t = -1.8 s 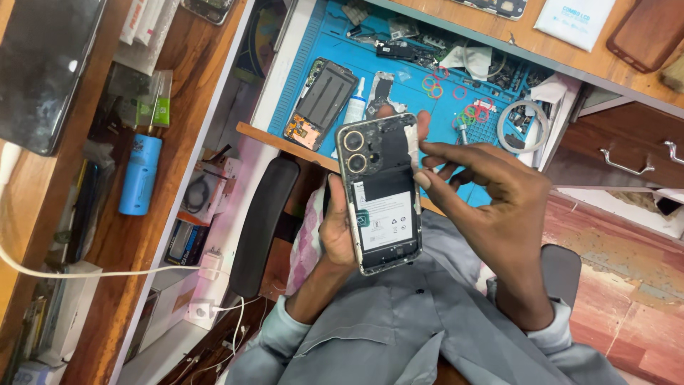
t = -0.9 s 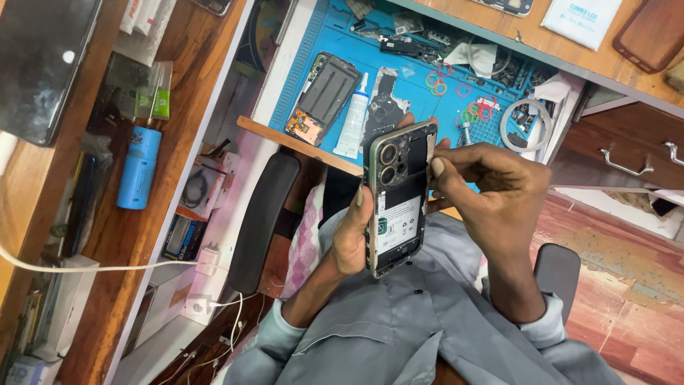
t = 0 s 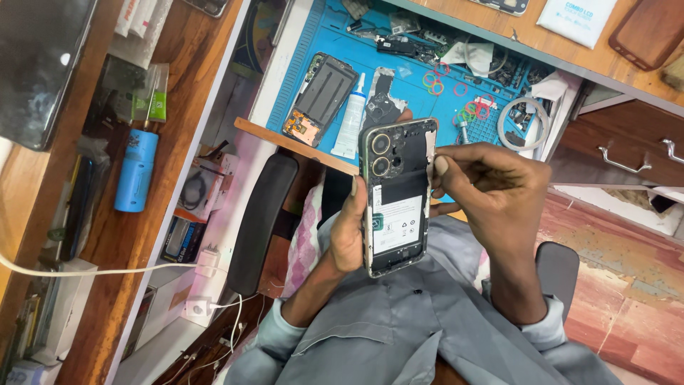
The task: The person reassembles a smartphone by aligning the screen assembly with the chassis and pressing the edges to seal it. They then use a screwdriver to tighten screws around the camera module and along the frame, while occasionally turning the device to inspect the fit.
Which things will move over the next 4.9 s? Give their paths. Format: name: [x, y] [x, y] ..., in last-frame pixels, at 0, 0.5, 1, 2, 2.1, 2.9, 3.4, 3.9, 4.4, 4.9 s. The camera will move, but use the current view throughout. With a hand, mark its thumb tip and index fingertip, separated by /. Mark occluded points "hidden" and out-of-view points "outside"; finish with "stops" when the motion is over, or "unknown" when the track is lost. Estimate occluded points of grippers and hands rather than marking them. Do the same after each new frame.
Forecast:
opened smartphone with exposed battery: [398, 199] [403, 197] [396, 196] [371, 196] [373, 195] [376, 190] [375, 190] [388, 205] [385, 213] [378, 206]
phone housing frame with camera rings: [398, 192] [401, 192] [396, 190] [367, 190] [370, 189] [372, 186] [372, 187] [384, 201] [381, 203] [375, 199]
green precision screwdriver: [464, 133] [464, 133] [464, 133] [462, 137] [459, 136] [459, 168] [429, 178] [398, 139] [475, 131] [513, 166]
left hand: [353, 178]/[408, 145] [380, 190]/[399, 136] [360, 172]/[403, 133] [384, 162]/[355, 135] [387, 161]/[359, 136] [403, 167]/[364, 145] [402, 166]/[363, 146] [418, 185]/[379, 154] [410, 181]/[376, 155] [403, 172]/[370, 152]
right hand: [442, 161]/[439, 153] [432, 160]/[438, 152] [436, 153]/[435, 147] [454, 144]/[474, 141] [451, 144]/[464, 144] [463, 173]/[515, 142] [428, 173]/[457, 168] [422, 172]/[404, 156] [510, 156]/[488, 144] [492, 172]/[486, 152]

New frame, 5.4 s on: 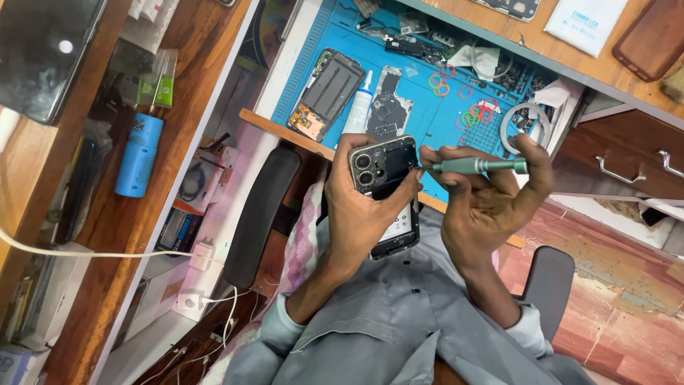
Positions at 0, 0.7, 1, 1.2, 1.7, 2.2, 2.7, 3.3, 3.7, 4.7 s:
opened smartphone with exposed battery: [387, 192] [395, 178] [401, 181] [398, 178] [396, 175] [392, 173] [366, 186] [363, 182] [387, 189] [403, 173]
phone housing frame with camera rings: [385, 190] [391, 168] [399, 174] [396, 169] [392, 168] [388, 165] [364, 181] [361, 177] [385, 184] [400, 171]
green precision screwdriver: [472, 167] [433, 140] [449, 147] [454, 146] [453, 144] [470, 140] [440, 103] [467, 119] [463, 142] [462, 144]
left hand: [421, 172]/[384, 148] [417, 145]/[381, 125] [431, 152]/[392, 132] [427, 147]/[391, 126] [421, 145]/[388, 125] [417, 144]/[383, 125] [318, 139]/[363, 134] [313, 140]/[354, 120] [342, 143]/[378, 128] [365, 136]/[393, 117]
right hand: [452, 164]/[518, 144] [442, 148]/[439, 132] [453, 144]/[460, 125] [462, 147]/[475, 125] [472, 144]/[481, 116] [463, 141]/[517, 117] [444, 95]/[433, 95] [448, 115]/[458, 124] [439, 152]/[464, 141] [399, 222]/[422, 147]

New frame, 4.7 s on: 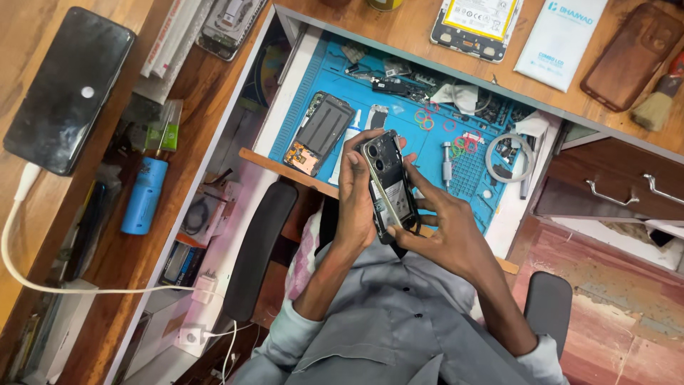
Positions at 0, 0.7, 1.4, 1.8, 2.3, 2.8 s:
opened smartphone with exposed battery: [391, 187] [401, 202] [376, 191] [363, 190] [351, 189] [341, 193]
phone housing frame with camera rings: [388, 185] [401, 198] [454, 197] [459, 155] [437, 160] [407, 134]
left hand: [351, 154]/[378, 134] [370, 164]/[402, 148] [340, 147]/[366, 131] [316, 143]/[347, 126] [310, 148]/[330, 133] [297, 152]/[317, 135]
right hand: [391, 235]/[409, 161] [415, 171]/[418, 138] [435, 158]/[436, 134] [459, 106]/[465, 92] [479, 111]/[458, 107] [436, 102]/[435, 86]

